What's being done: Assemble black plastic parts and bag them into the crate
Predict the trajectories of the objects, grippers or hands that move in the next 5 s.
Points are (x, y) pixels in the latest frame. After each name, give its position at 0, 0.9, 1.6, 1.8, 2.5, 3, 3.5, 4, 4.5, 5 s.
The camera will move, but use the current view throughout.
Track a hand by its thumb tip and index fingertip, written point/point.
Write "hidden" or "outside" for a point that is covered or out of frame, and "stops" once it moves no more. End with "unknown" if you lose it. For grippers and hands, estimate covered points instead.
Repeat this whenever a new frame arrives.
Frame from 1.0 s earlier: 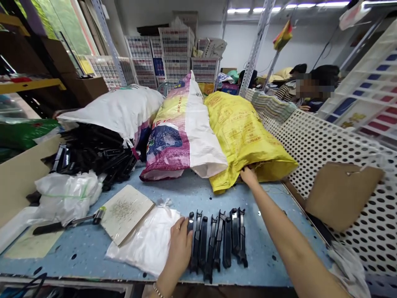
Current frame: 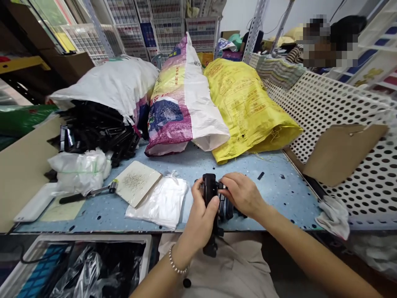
black plastic part set: (210, 211) (199, 217) (196, 217) (199, 217) (197, 213) (187, 204) (192, 200) (195, 195) (210, 187) (194, 188)
black plastic part set: (207, 196) (207, 196) (207, 196) (207, 196) (207, 196) (207, 196) (205, 198) (201, 190) stops
black plastic part set: (224, 189) (224, 189) (224, 189) (224, 189) (224, 189) (224, 189) (225, 200) (229, 196) stops
left hand: (214, 197)/(203, 179) (206, 197)/(202, 190) (200, 198)/(198, 189) (203, 200)/(197, 188) (203, 202)/(192, 184) (191, 187)/(188, 183) (189, 185)/(190, 187) (186, 190)/(182, 183) (188, 197)/(188, 203) (188, 197)/(190, 202)
right hand: (221, 190)/(220, 184) (212, 196)/(215, 194) (209, 197)/(213, 196) (207, 192)/(212, 198) (207, 183)/(206, 198) (199, 234)/(199, 226) (235, 184)/(235, 181) (200, 218)/(199, 199) (212, 200)/(206, 197) (203, 200)/(194, 199)

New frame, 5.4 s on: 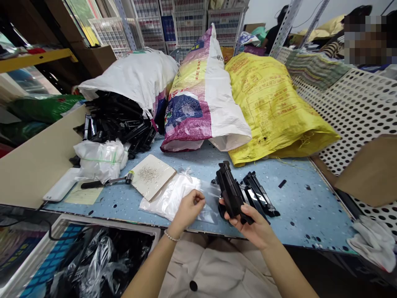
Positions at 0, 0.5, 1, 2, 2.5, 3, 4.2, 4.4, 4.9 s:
black plastic part set: (231, 191) (239, 191) (204, 194) (222, 222) (133, 266) hidden hidden hidden hidden
black plastic part set: (219, 193) (219, 193) (219, 193) (219, 193) (219, 193) (206, 188) (200, 171) (197, 173) (203, 185)
clear plastic bag: (200, 199) (185, 197) (180, 195) (189, 194) (141, 254) hidden hidden hidden hidden
left hand: (208, 202)/(205, 200) (210, 210)/(210, 211) (201, 204)/(196, 206) (195, 215)/(201, 191) (124, 274)/(123, 271) outside (184, 195)/(182, 197) (182, 196)/(176, 195) (168, 199)/(177, 189)
right hand: (240, 205)/(228, 201) (247, 205)/(235, 203) (213, 209)/(208, 207) (232, 224)/(217, 237) (207, 218)/(193, 213) (219, 180)/(210, 177) (201, 184)/(197, 183) (196, 186)/(195, 183) (206, 200)/(201, 201)

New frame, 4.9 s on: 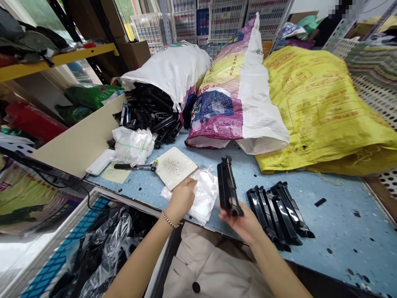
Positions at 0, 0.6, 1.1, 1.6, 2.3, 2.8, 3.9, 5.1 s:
black plastic part set: (228, 186) (207, 199) (104, 278) hidden hidden hidden hidden hidden
black plastic part set: (259, 212) (259, 212) (259, 212) (242, 209) (232, 174) (227, 182) (224, 216) (223, 200)
clear plastic bag: (202, 194) (204, 192) (115, 271) hidden hidden hidden hidden hidden
clear plastic bag: hidden hidden (198, 196) (198, 196) (201, 193) (201, 195) (203, 192) (214, 185)
left hand: (188, 193)/(198, 185) (206, 229)/(227, 208) (111, 264)/(105, 273) unknown
right hand: (228, 202)/(222, 202) (214, 209)/(213, 210) (223, 225)/(208, 217) (257, 197)/(243, 192) (231, 187)/(225, 189) (226, 195)/(216, 197) (227, 219)/(218, 228) (224, 209)/(217, 207)

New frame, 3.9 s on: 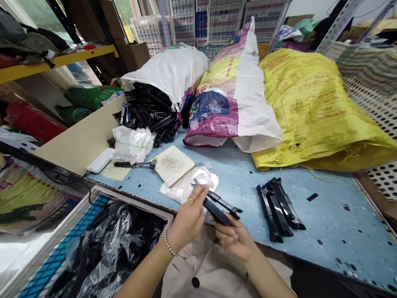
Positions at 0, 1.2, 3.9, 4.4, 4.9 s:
black plastic part set: (220, 208) (218, 193) (114, 235) hidden hidden
clear plastic bag: (200, 185) (210, 180) (114, 233) hidden hidden
left hand: (199, 211)/(209, 188) (191, 216)/(200, 206) (134, 242)/(129, 243) (161, 229)/(163, 222) (203, 198)/(204, 200)
right hand: (223, 212)/(214, 221) (220, 202)/(213, 201) unknown

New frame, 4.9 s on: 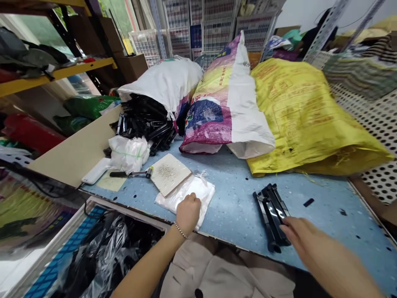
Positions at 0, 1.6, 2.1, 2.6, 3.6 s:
black plastic part set: (280, 206) (280, 206) (280, 206) (246, 204) (213, 179)
left hand: (200, 207)/(201, 208) (196, 220)/(209, 198) unknown

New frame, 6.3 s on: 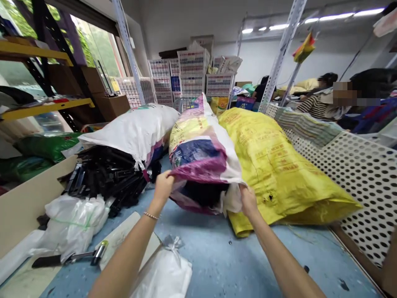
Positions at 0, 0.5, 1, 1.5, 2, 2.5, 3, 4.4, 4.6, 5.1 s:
purple and white woven sack: (202, 157) (201, 164) (195, 169) stops
long black plastic part: hidden hidden (167, 267) outside outside outside stops
long black plastic part: hidden hidden hidden hidden hidden hidden (205, 292) outside stops
long black plastic part: hidden hidden hidden hidden hidden hidden hidden (194, 265) outside outside
left hand: (175, 176)/(178, 179) (173, 203)/(164, 184) (171, 259)/(170, 241) outside outside/(214, 279) outside/(233, 279) (217, 278)/(214, 263) (198, 266)/(191, 250) (204, 292)/(206, 285) (190, 273)/(196, 277)
right hand: (237, 182)/(233, 187) (213, 220)/(211, 205) (189, 250)/(186, 242) (239, 292)/outside outside (211, 205)/(204, 196) outside/(221, 296) (206, 284)/(200, 259) outside/(217, 284) outside

